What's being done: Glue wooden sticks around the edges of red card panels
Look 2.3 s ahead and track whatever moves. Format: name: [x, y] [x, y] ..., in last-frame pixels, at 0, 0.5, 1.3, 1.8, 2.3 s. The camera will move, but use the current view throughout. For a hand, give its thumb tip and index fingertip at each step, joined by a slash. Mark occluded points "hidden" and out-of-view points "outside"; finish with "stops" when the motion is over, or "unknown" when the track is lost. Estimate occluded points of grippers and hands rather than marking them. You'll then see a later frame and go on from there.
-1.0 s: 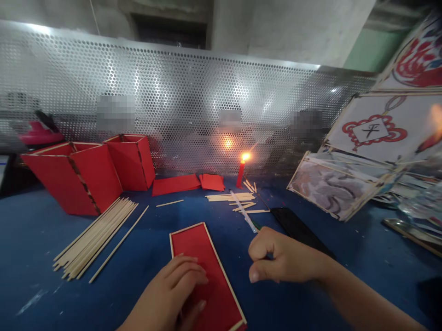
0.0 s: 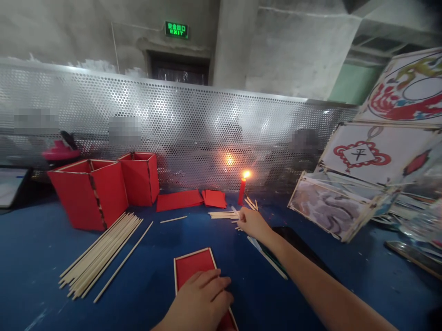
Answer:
translucent hot glue stick: [246, 228] [281, 153] [287, 163] [288, 161] [290, 160]
left hand: outside/[233, 299] [215, 310]/[231, 277] [222, 323]/[231, 304] [232, 328]/[232, 301] [220, 324]/[226, 288]
right hand: [233, 215]/[237, 216] [261, 164]/[263, 157] [270, 160]/[270, 160] [274, 158]/[274, 158] [278, 156]/[277, 157]

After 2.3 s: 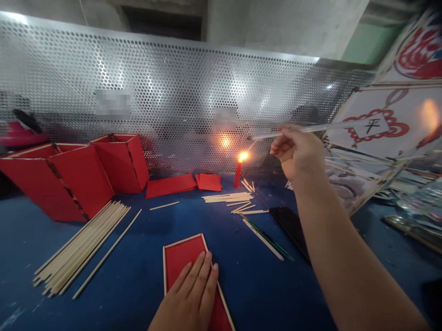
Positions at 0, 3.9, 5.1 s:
red card panel with wooden stick frame: [195, 283] [180, 269] hidden
translucent hot glue stick: [297, 131] [266, 206] [261, 250]
left hand: [213, 307]/[220, 271] [204, 272]/[213, 254] unknown
right hand: [282, 127]/[280, 129] [267, 205]/[264, 203] [243, 261]/[242, 266]

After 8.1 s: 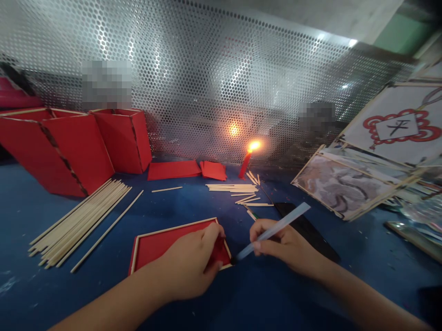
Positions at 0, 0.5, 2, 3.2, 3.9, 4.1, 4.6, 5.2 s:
red card panel with wooden stick frame: [181, 253] [180, 251] hidden [178, 277] stops
translucent hot glue stick: [271, 232] [269, 223] [271, 221] [270, 223] [270, 225] [266, 226] [271, 226] [275, 219]
right hand: [255, 248]/[254, 248] [258, 225]/[259, 228] [249, 224]/[252, 232] [244, 233]/[246, 235] [245, 229]/[249, 234] [245, 228]/[249, 237] [247, 228]/[249, 233] [253, 224]/[258, 230]

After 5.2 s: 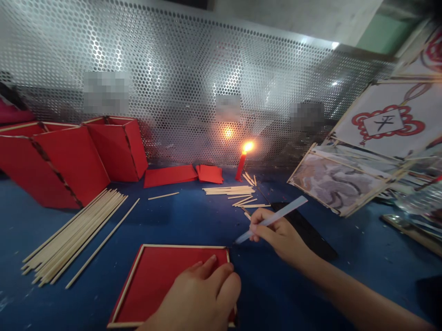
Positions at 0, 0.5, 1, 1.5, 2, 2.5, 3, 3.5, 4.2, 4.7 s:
red card panel with wooden stick frame: [178, 285] [177, 285] [178, 284] [179, 283] [179, 282] [177, 276] [168, 256] [163, 276] [181, 300] [218, 306]
translucent hot glue stick: [270, 221] [273, 219] [278, 229] [278, 234] [274, 248] [258, 232] [249, 242] [264, 257] [270, 239] [270, 241]
left hand: [222, 296]/[232, 286] [223, 301]/[231, 273] unknown
right hand: [249, 226]/[254, 233] [251, 224]/[255, 229] [251, 236]/[253, 241] [249, 229]/[247, 231] [262, 231]/[248, 230] [253, 232]/[250, 235] [259, 239]/[248, 243] [267, 253]/[261, 254] [268, 252]/[266, 243] [272, 256]/[270, 244]

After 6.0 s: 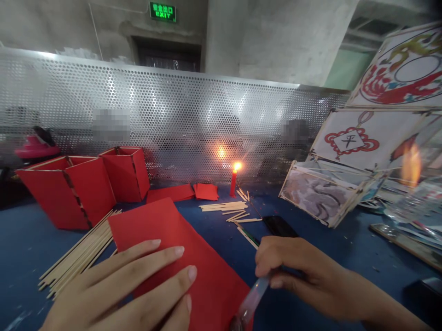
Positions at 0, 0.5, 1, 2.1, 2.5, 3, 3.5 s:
red card panel with wooden stick frame: hidden hidden hidden [194, 289] [195, 287] [194, 282] [195, 274]
translucent hot glue stick: [257, 292] [272, 315] [256, 223] [274, 294] [267, 218] [235, 216] [232, 220]
right hand: [267, 279]/[258, 284] [278, 302]/[269, 330] [256, 231]/[254, 227] [277, 296]/[268, 289] [257, 213]/[255, 214] [232, 209]/[231, 205] [226, 208]/[226, 206]

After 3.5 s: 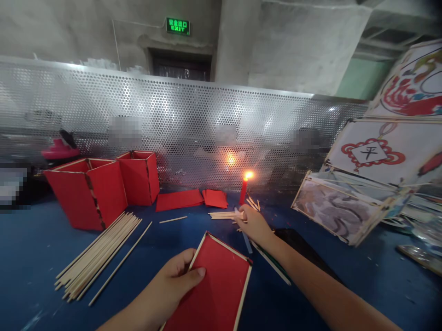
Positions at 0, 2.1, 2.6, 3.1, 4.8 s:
red card panel with wooden stick frame: [211, 289] [207, 294] [235, 315] [231, 302] [207, 287]
left hand: [211, 265]/[214, 263] [212, 329]/outside [226, 328]/outside [218, 287]/[228, 267] unknown

